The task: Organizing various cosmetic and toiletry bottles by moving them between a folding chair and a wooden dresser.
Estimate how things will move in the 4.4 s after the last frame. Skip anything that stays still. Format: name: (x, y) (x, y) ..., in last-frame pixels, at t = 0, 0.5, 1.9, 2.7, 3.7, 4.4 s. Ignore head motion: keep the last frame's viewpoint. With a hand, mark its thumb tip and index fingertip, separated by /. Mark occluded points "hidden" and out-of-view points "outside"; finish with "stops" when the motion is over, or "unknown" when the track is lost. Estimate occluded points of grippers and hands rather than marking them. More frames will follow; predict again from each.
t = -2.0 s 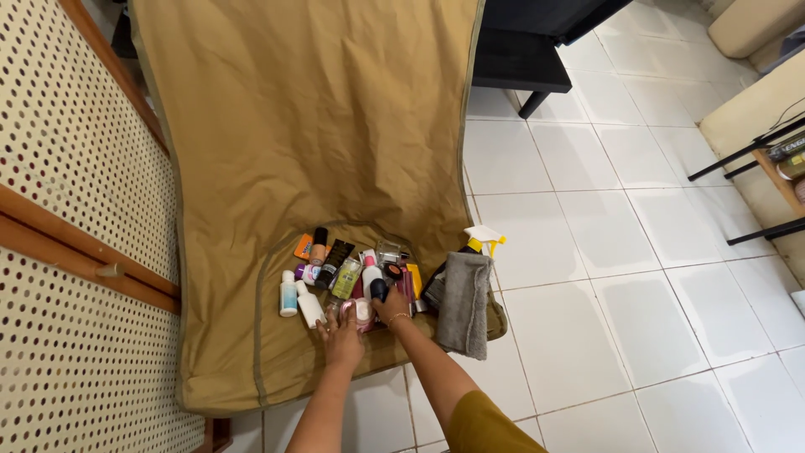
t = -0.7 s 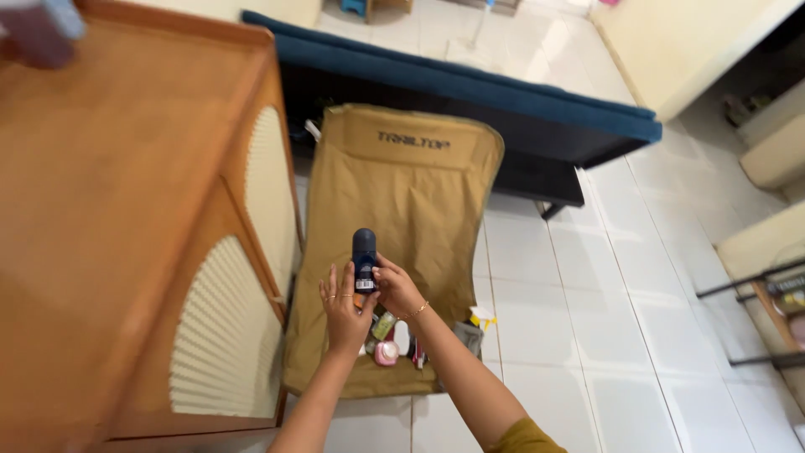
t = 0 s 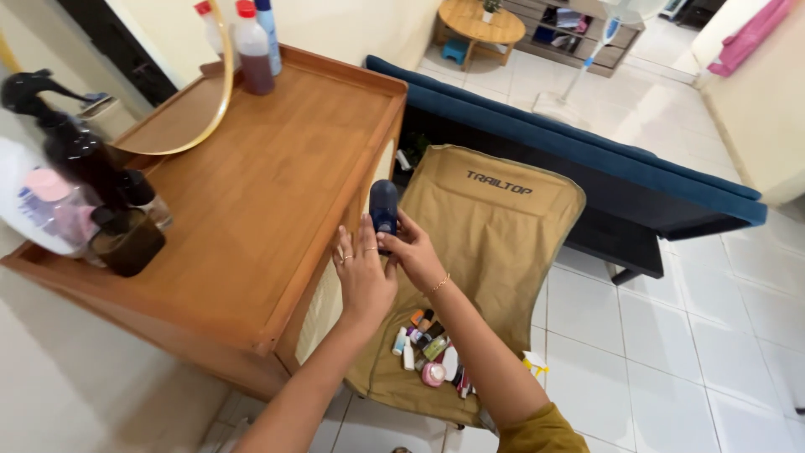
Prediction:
dark blue roll-on deodorant: (384, 211) (352, 145) (293, 76) (282, 62) (275, 58) (274, 57)
left hand: (394, 260)/(363, 217) (362, 203)/(335, 157) (300, 134)/(285, 93) (295, 129)/(279, 99) (291, 124)/(275, 97) (289, 123)/(272, 95)
right hand: (383, 235)/(388, 206) (356, 172)/(355, 149) (297, 107)/(302, 88) (288, 97)/(293, 78) stops

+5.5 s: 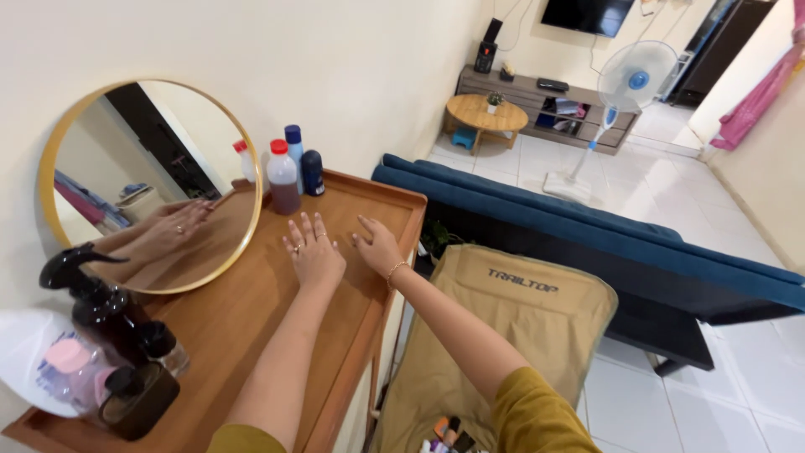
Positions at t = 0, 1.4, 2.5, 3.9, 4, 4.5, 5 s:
white bottle with pink cap: hidden outside outside outside outside (470, 414) (429, 348)
left hand: (335, 244)/(314, 214) (443, 438)/(436, 400) outside outside/(465, 445) outside/(464, 442) (470, 451)/(461, 396) (435, 376)/(417, 323)
right hand: (354, 235)/(360, 214) (482, 426)/(490, 410) outside outside/(478, 452) outside/(478, 449) (476, 417)/(478, 391) (442, 349)/(443, 324)

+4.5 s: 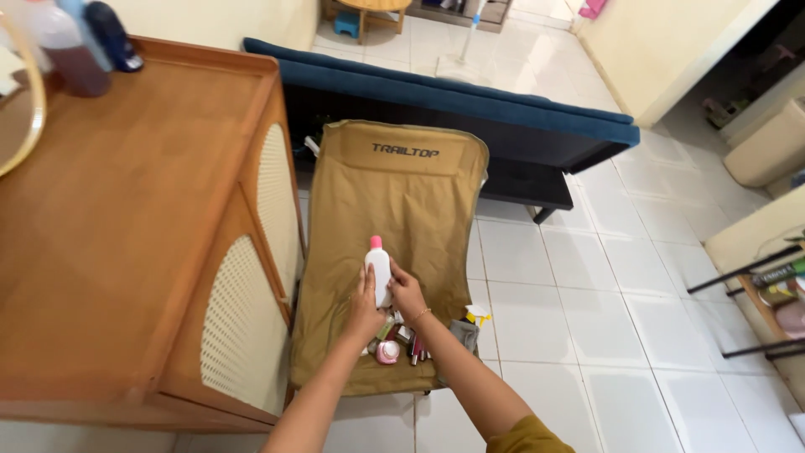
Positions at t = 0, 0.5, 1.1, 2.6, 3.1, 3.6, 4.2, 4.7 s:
white bottle with pink cap: (377, 272) (316, 205) (131, 197) outside (77, 146) (93, 95) (94, 66) (87, 63)
left hand: (384, 305)/(368, 261) (335, 240)/(306, 193) (185, 219)/(107, 185) outside (115, 186)/(87, 168) (120, 130)/(106, 124) (103, 122)/(83, 97) (115, 124)/(91, 104)
right hand: (388, 279)/(387, 259) (339, 217)/(337, 196) (193, 209)/(182, 179) (7, 279)/outside (129, 158)/(115, 147) (127, 139)/(123, 86) (112, 113)/(121, 73) (109, 108)/(117, 69)

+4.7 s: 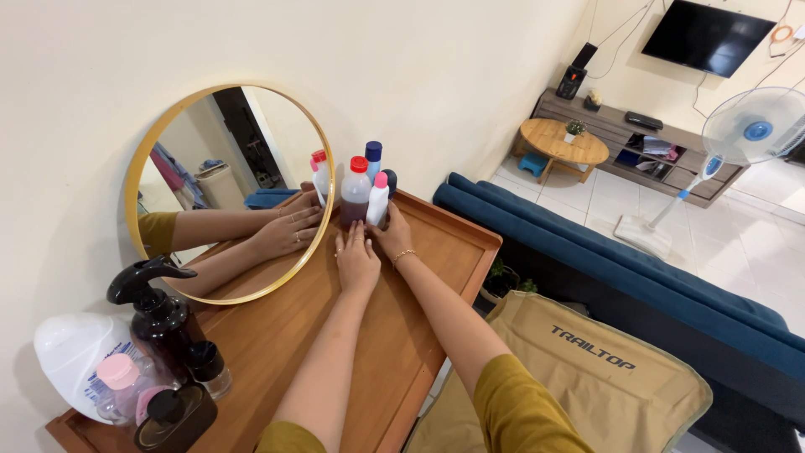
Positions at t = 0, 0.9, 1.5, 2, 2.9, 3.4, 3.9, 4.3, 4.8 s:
white bottle with pink cap: (377, 201) (376, 201) (356, 198) stops
left hand: (367, 241)/(360, 221) (368, 236)/(362, 216) (389, 252)/(369, 226) (459, 326)/(450, 293) outside/(467, 447) outside outside stops
right hand: (367, 225)/(386, 198) (369, 229)/(392, 203) (401, 261)/(424, 237) (468, 329)/(483, 313) outside outside outside outside outside

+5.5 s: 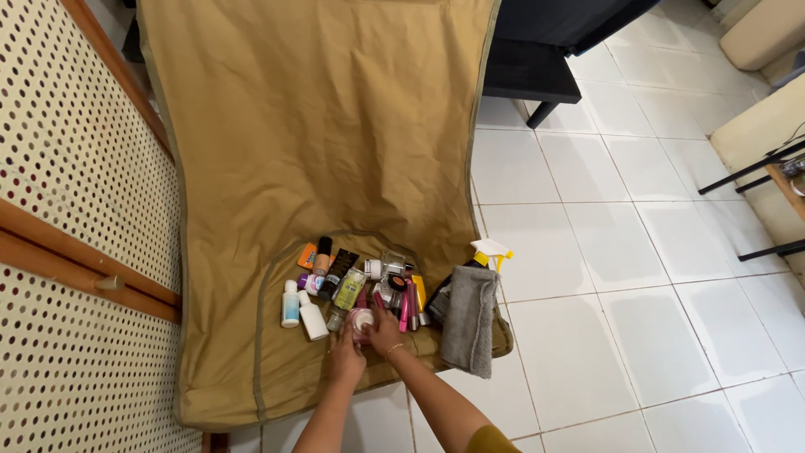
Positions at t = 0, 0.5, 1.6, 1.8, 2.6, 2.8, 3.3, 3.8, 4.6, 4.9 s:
pink rounded compact case: (360, 326) (351, 326) (303, 261) (259, 249) hidden hidden hidden hidden hidden hidden
left hand: (357, 345)/(350, 317) (350, 331)/(337, 312) (298, 276)/(276, 256) (260, 254)/(240, 228) unknown
right hand: (364, 325)/(372, 304) (378, 321)/(383, 311) (331, 258)/(330, 237) (312, 235)/(305, 215) outside unknown

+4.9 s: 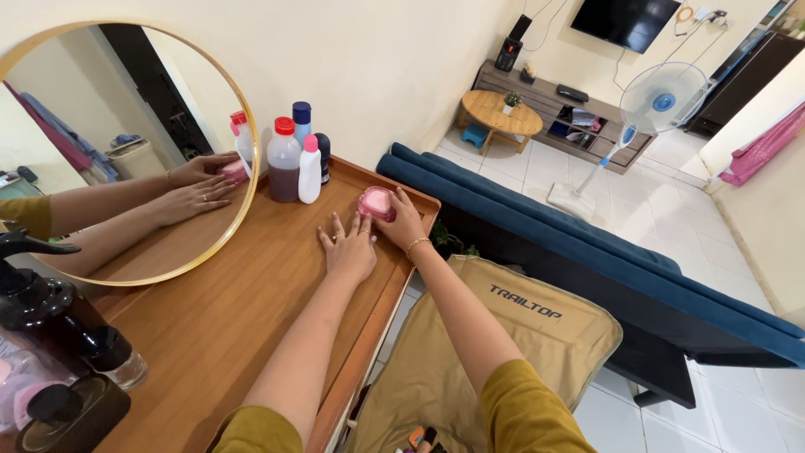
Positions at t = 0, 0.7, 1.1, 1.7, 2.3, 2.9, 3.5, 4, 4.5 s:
pink rounded compact case: (376, 204) (376, 201) (378, 197) (390, 194) (390, 194) hidden hidden hidden hidden
left hand: (372, 238)/(367, 215) (369, 234)/(362, 210) (370, 231)/(363, 207) (403, 232)/(386, 202) (423, 349)/(415, 320) (400, 434)/(392, 406) outside/(389, 441) outside/(395, 440) outside/(400, 434)
right hand: (374, 218)/(391, 188) (371, 217)/(392, 183) (373, 214)/(395, 180) (415, 244)/(432, 216) (445, 345)/(458, 321) (438, 432)/(448, 412) outside/(440, 447) (424, 435)/(428, 420) (409, 432)/(423, 411)

